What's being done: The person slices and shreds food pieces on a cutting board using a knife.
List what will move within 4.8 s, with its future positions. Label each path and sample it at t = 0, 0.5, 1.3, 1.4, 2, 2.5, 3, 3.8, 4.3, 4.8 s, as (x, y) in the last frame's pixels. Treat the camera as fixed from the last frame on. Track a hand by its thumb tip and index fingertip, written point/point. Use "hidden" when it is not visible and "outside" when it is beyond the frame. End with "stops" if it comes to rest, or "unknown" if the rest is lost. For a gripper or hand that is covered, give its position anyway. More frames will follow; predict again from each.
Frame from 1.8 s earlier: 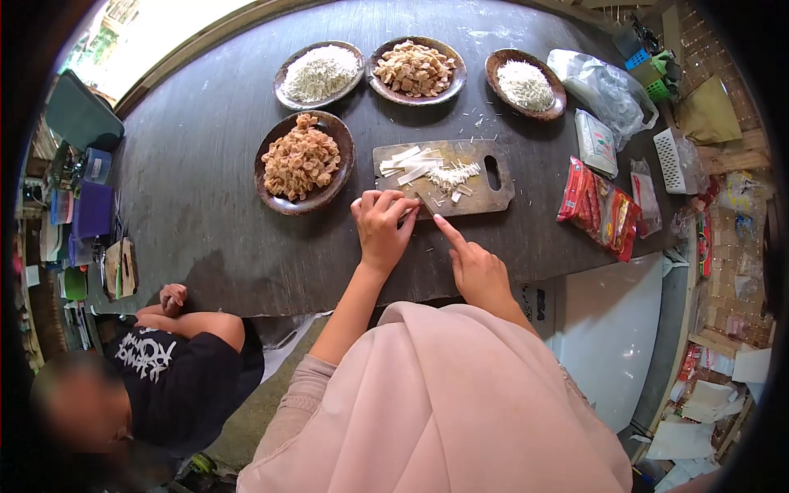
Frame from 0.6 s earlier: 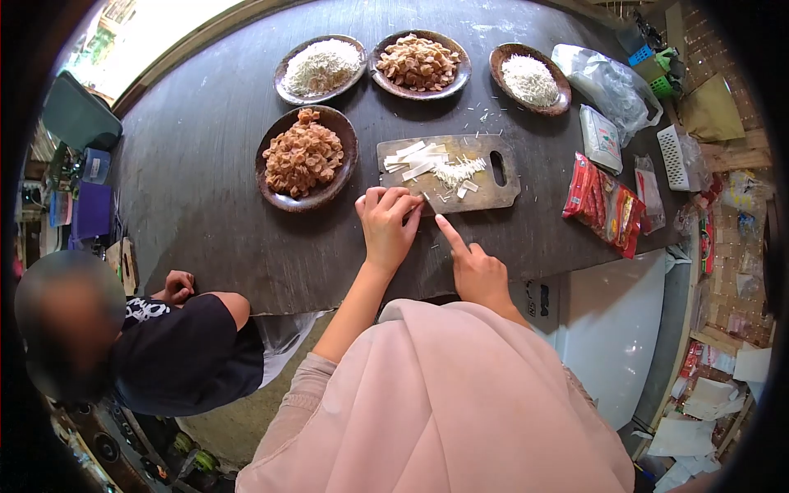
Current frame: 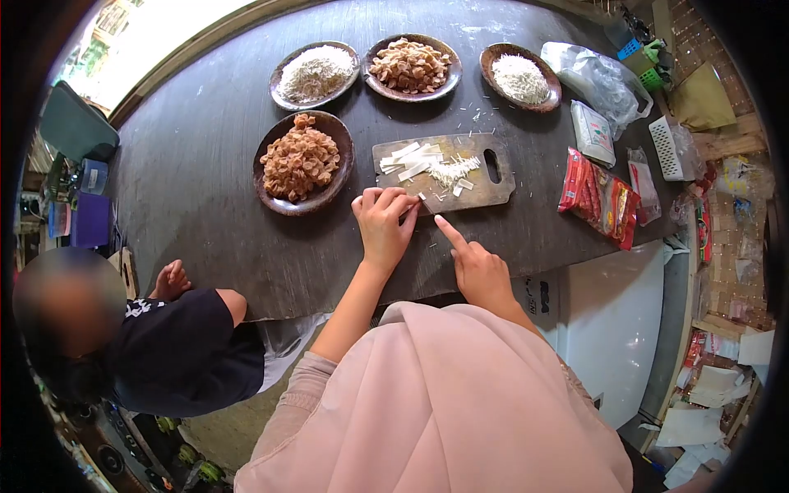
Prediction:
small dark-handled knife: (433, 213) (424, 205) (441, 199) (455, 195) (439, 214) (435, 209) stops
right hand: (456, 256)/(441, 218) (456, 248)/(431, 211) (458, 240)/(446, 205) (468, 237)/(460, 199) (456, 253)/(445, 213) stops

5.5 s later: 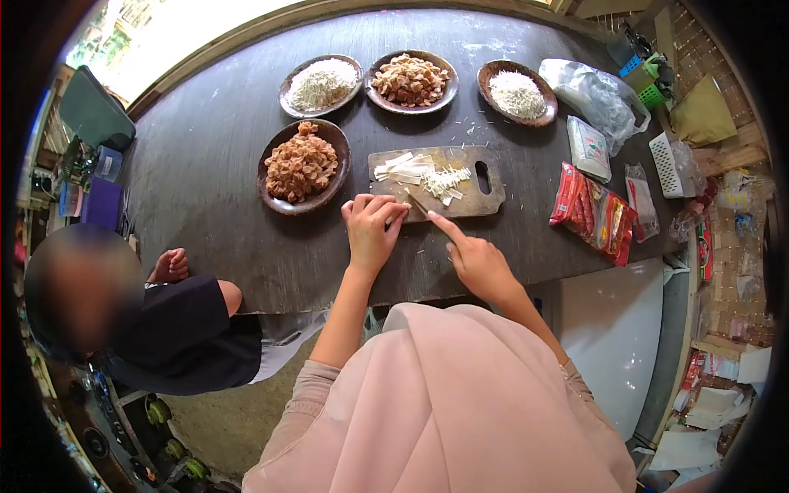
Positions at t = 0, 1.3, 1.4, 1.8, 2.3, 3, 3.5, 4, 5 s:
right hand: (451, 249)/(436, 214) (447, 260)/(420, 220) (448, 260)/(419, 219) (445, 253)/(424, 217) (446, 256)/(421, 218) (441, 250)/(419, 213) (447, 250)/(430, 212) (446, 253)/(429, 215) (456, 243)/(441, 206)

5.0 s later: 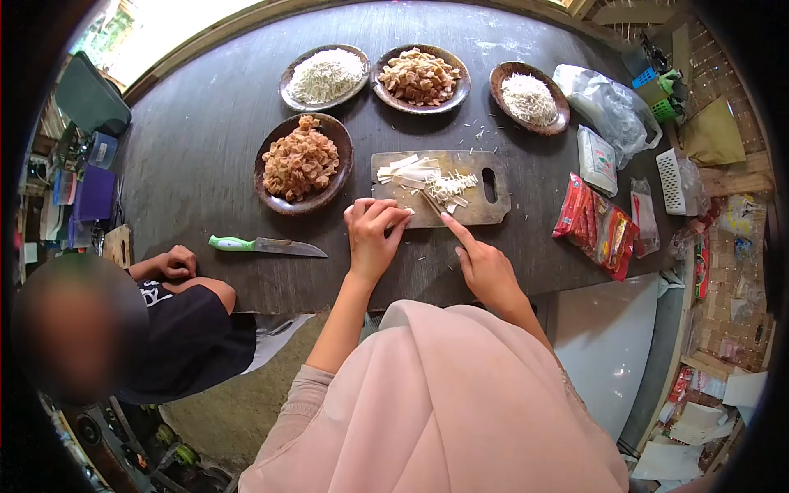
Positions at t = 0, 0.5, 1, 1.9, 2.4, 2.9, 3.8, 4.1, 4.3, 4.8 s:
small dark-handled knife: (439, 211) (425, 223) (421, 223) (425, 225) (428, 212) (421, 222) (417, 217) (424, 221) (421, 223) (411, 215)
right hand: (458, 253)/(446, 215) (450, 263)/(434, 224) (445, 264)/(428, 227) (450, 266)/(433, 230) (451, 253)/(437, 214) (445, 262)/(430, 224) (444, 257)/(426, 221) (448, 261)/(433, 224) (447, 264)/(430, 226) (437, 257)/(419, 219)

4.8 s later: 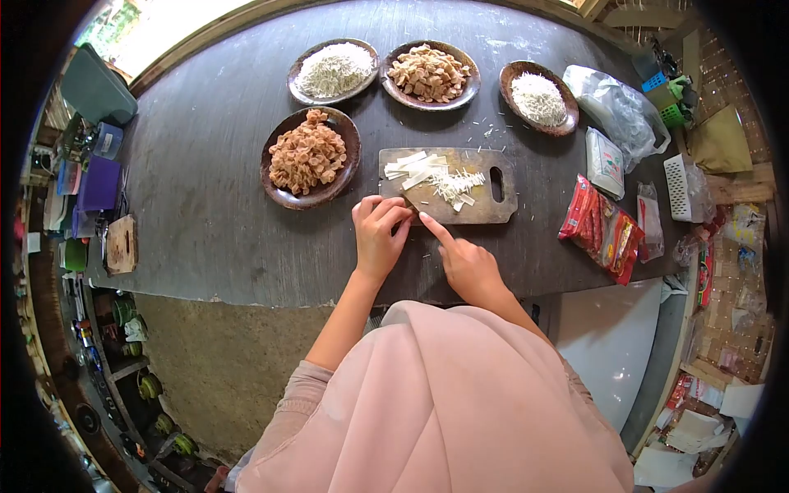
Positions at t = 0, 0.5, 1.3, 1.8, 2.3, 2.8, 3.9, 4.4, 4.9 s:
small dark-handled knife: (418, 212) (436, 233) (433, 214) (426, 222) (419, 216) (413, 208) (423, 223) (425, 223) (436, 210)
right hand: (442, 254)/(425, 217) (457, 276)/(444, 238) (455, 254)/(442, 215) (447, 264)/(433, 225) (438, 257)/(426, 219) (435, 251)/(420, 212) (445, 266)/(431, 226) (445, 266)/(432, 228) (455, 252)/(444, 212)

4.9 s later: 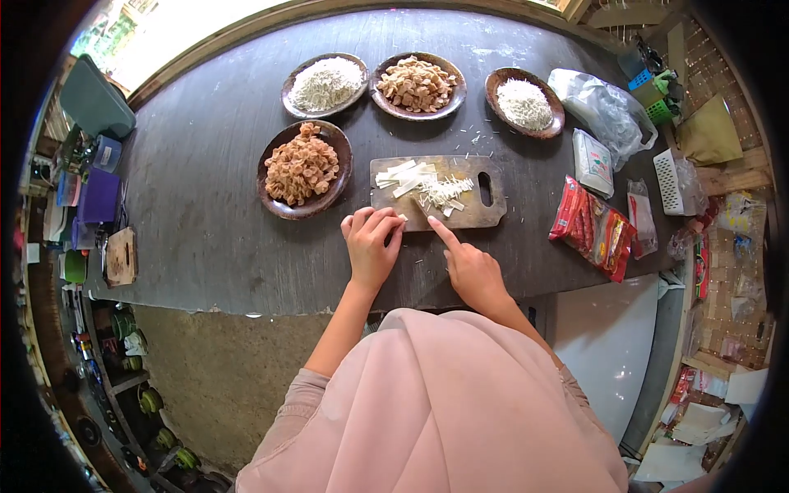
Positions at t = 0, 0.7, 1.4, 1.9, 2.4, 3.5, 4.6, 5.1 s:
small dark-handled knife: (427, 216) (414, 229) (405, 218) (418, 224) (430, 223) (420, 236) (411, 224) (411, 227)
right hand: (446, 256)/(434, 217) (434, 269)/(420, 231) (430, 259)/(413, 220) (440, 266)/(426, 227) (447, 266)/(435, 226) (441, 276)/(423, 240) (438, 262)/(420, 228) (433, 267)/(419, 230)

